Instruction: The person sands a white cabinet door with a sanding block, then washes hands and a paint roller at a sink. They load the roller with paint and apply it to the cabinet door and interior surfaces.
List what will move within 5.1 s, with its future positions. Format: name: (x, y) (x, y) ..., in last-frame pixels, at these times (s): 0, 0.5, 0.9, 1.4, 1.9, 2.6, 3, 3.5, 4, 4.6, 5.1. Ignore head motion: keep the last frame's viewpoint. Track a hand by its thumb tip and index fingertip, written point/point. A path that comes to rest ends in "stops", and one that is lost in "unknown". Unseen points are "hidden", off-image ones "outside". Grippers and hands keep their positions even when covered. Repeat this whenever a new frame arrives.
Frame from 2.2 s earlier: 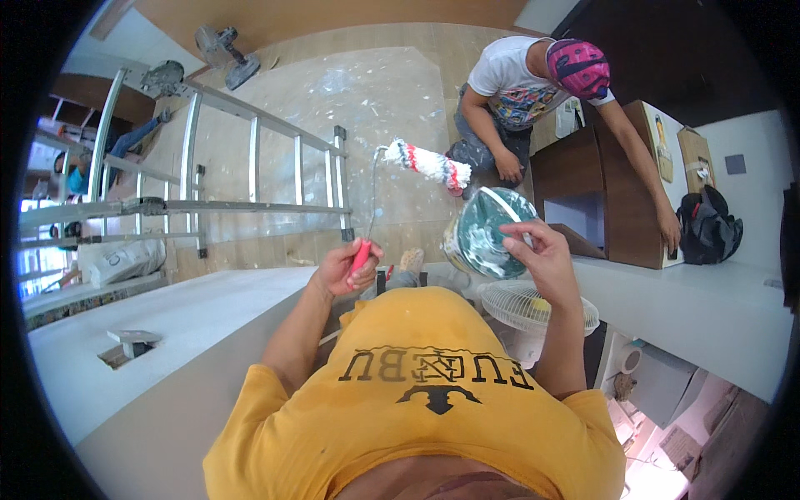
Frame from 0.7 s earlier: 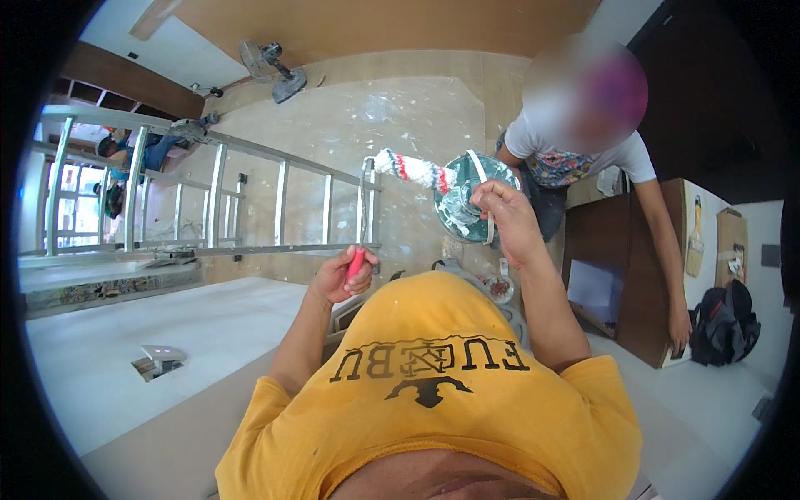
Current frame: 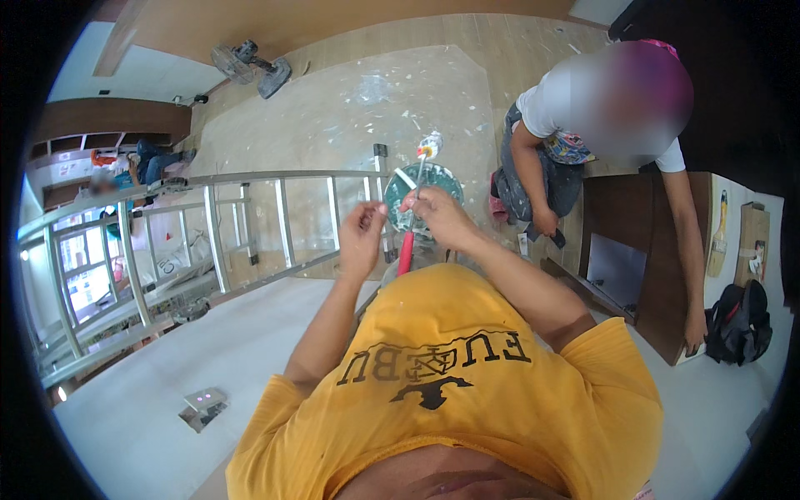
small paint roller with red handle: (425, 155) (404, 156) (403, 160) (408, 165) (384, 169) (352, 154) (361, 152) (338, 128) (326, 60) (359, 6) (263, 14)
paint bucket with splattered green lid: (422, 200) (418, 200) (418, 204) (418, 206) (398, 207) (369, 190) (371, 193) (362, 168) (348, 89) (377, 29) (283, 20)
left hand: (386, 211)/(383, 206) (401, 168)/(394, 149) (401, 168)/(395, 157) (400, 167)/(392, 163) (368, 160)/(372, 159) (349, 160)/(346, 146) (338, 152)/(349, 142) (302, 143)/(310, 133) (317, 127)/(323, 123) (331, 112)/(332, 117) (250, 104)/(254, 108)
right hand: (409, 205)/(405, 211) (388, 209)/(386, 210) (397, 209)/(395, 210) (397, 211)/(396, 216) (383, 210)/(384, 214) (354, 196)/(360, 194) (357, 199)/(364, 195) (352, 169)/(359, 170) (347, 76)/(358, 87) (369, 17)/(377, 18) (275, 13)/(283, 10)

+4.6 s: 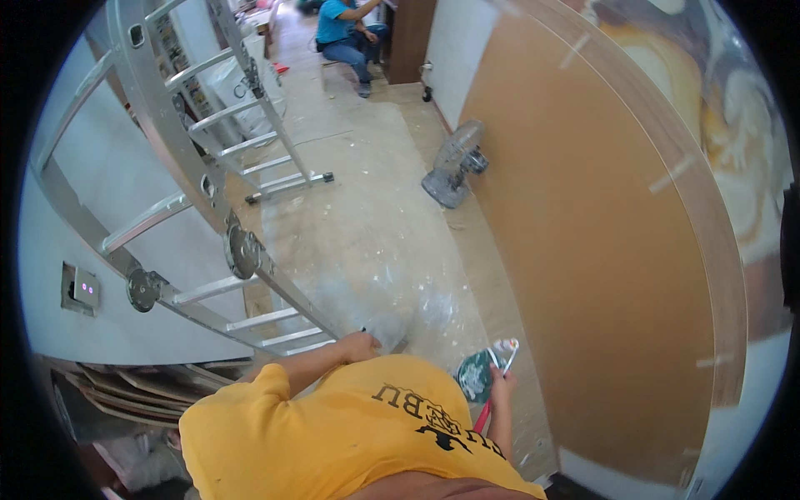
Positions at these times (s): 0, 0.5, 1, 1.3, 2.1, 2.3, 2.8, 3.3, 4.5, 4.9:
small paint roller with red handle: (508, 349) (509, 223) (444, 83) (370, 53) (301, 8) (293, 2) outside outside outside outside
paint bucket with splattered green lid: (478, 376) (496, 258) (438, 112) (387, 63) (308, 14) (301, 7) outside outside outside outside
left hand: (379, 357)/(378, 347) (391, 232)/(388, 235) (325, 158)/(327, 161) (325, 212)/(328, 216) (273, 54)/(275, 55) (268, 70)/(268, 72) (262, 69)/(263, 70) (280, 13)/(280, 13) outside (273, 6)/(273, 7)
right hand: (493, 365)/(492, 372) (508, 242)/(511, 254) (449, 97)/(456, 105) (381, 58)/(389, 61) (308, 10)/(313, 13) (299, 5)/(304, 7) outside outside outside outside

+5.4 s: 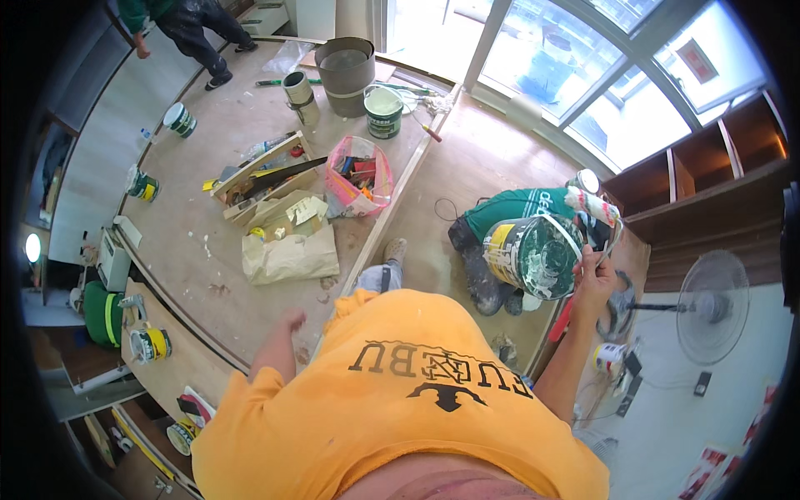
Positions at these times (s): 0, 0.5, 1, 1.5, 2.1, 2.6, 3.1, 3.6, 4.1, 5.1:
small paint roller with red handle: (599, 209) (589, 75) (535, 8) outside outside (454, 7) (443, 1) outside outside outside
paint bucket with splattered green lid: (532, 255) (546, 133) (542, 26) outside outside outside (333, 2) (313, 49) (316, 23) (316, 23)
white and brown cabinet door panel: (315, 20) (315, 20) (315, 20) (315, 20) (315, 20) (315, 20) (315, 20) (315, 20) (315, 20) outside
left hand: (305, 317)/(304, 321) (372, 126)/(377, 126) (514, 46)/(520, 50) (518, 4)/(513, 2) outside (381, 6)/(377, 11) (323, 18)/(325, 19) (317, 55)/(317, 64) outside outside
right hand: (590, 250)/(585, 265) (591, 101)/(592, 112) (544, 24)/(551, 31) outside outside (458, 7)/(460, 10) outside/(453, 1) outside outside outside

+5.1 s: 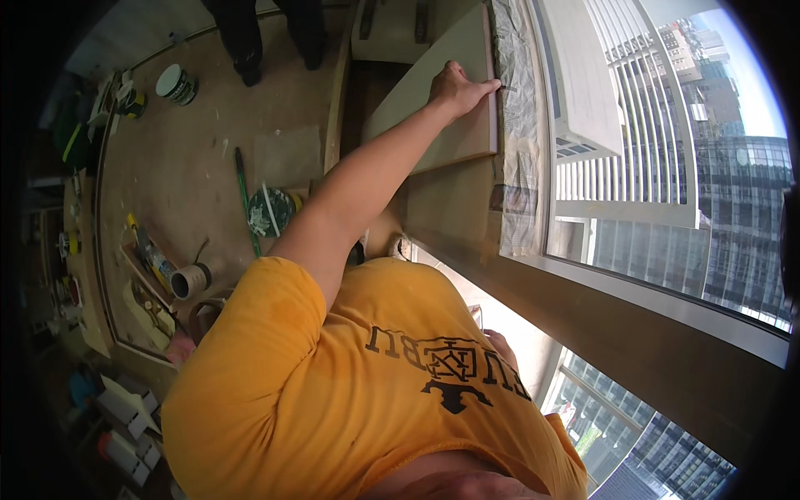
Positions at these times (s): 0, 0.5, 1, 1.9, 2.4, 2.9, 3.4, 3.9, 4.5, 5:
small paint roller with red handle: (478, 312) (480, 324) (488, 315) hidden hidden hidden hidden hidden (435, 282) (416, 275)
white and brown cabinet door panel: (438, 106) (399, 104) (357, 90) (330, 96) (324, 92) (337, 98) (322, 95) (332, 94) (330, 108) (328, 107)
left hand: (500, 88)/(460, 77) (439, 66)/(411, 65) (373, 50)/(366, 50) (320, 46)/(313, 44) (315, 57)/(295, 48) (317, 57)/(305, 48) (311, 60)/(290, 52) (320, 78)/(304, 65) (304, 95)/(288, 79) (297, 90)/(285, 79)
right hand: (483, 334)/(481, 334) (483, 344)/(479, 341) (495, 335)/(492, 329) (507, 339)/(503, 335) (480, 343)/(476, 337) (471, 332)/(468, 332) (473, 332)/(472, 336) (474, 314)/(472, 317) (457, 312)/(451, 303) (442, 310)/(436, 295)

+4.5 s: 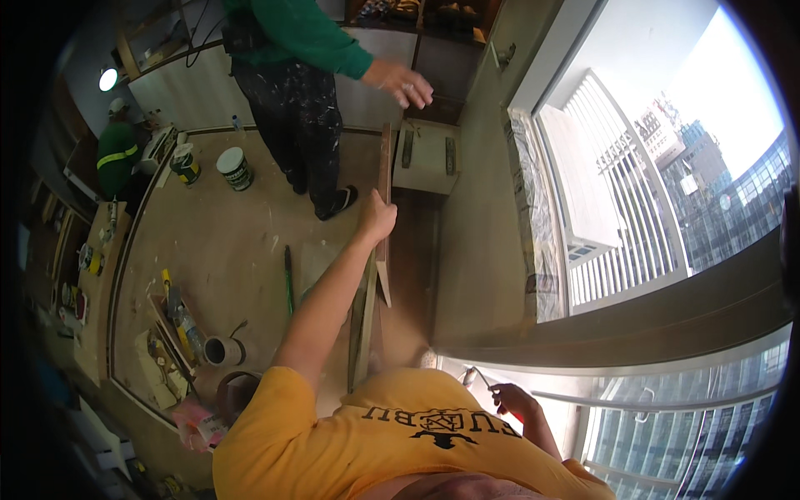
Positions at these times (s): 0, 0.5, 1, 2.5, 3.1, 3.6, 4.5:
small paint roller with red handle: (472, 375) (458, 366) (449, 328) (447, 185) (469, 198) (507, 205) (507, 170)
white and brown cabinet door panel: (384, 225) (379, 225) (380, 225) (358, 253) (381, 239) (395, 253) (388, 256)
left hand: (389, 206)/(373, 191) (383, 201)/(370, 191) (386, 208)/(370, 195) (366, 261)/(349, 240) (389, 263)/(374, 242) (406, 270)/(390, 245) (397, 266)/(379, 241)
right hand: (493, 399)/(487, 392) (482, 395)/(476, 383) (480, 367)/(474, 354) (453, 264)/(461, 266) (468, 281)/(479, 283) (473, 286)/(488, 296) (469, 226)/(463, 213)

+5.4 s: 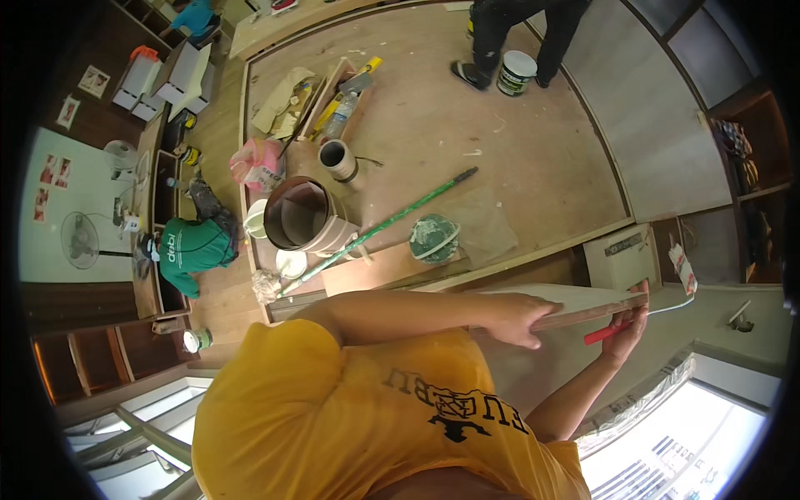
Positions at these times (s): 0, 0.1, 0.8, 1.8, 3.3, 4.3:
small paint roller with red handle: (685, 278) (685, 271) (678, 273) (676, 293) (156, 349) (161, 381)
white and brown cabinet door panel: (565, 307) (567, 306) (550, 304) (467, 322) (182, 404) (187, 401)
left hand: (535, 341)/(555, 306) (525, 349)/(548, 305) (478, 341)/(506, 308) (414, 322)/(412, 307) (133, 409)/(141, 392) (157, 394)/(157, 397)
right hand: (646, 306)/(643, 282) (645, 303)/(644, 279) (621, 309)/(638, 290) (598, 326)/(609, 317) (199, 410)/(201, 399) (197, 419)/(194, 409)

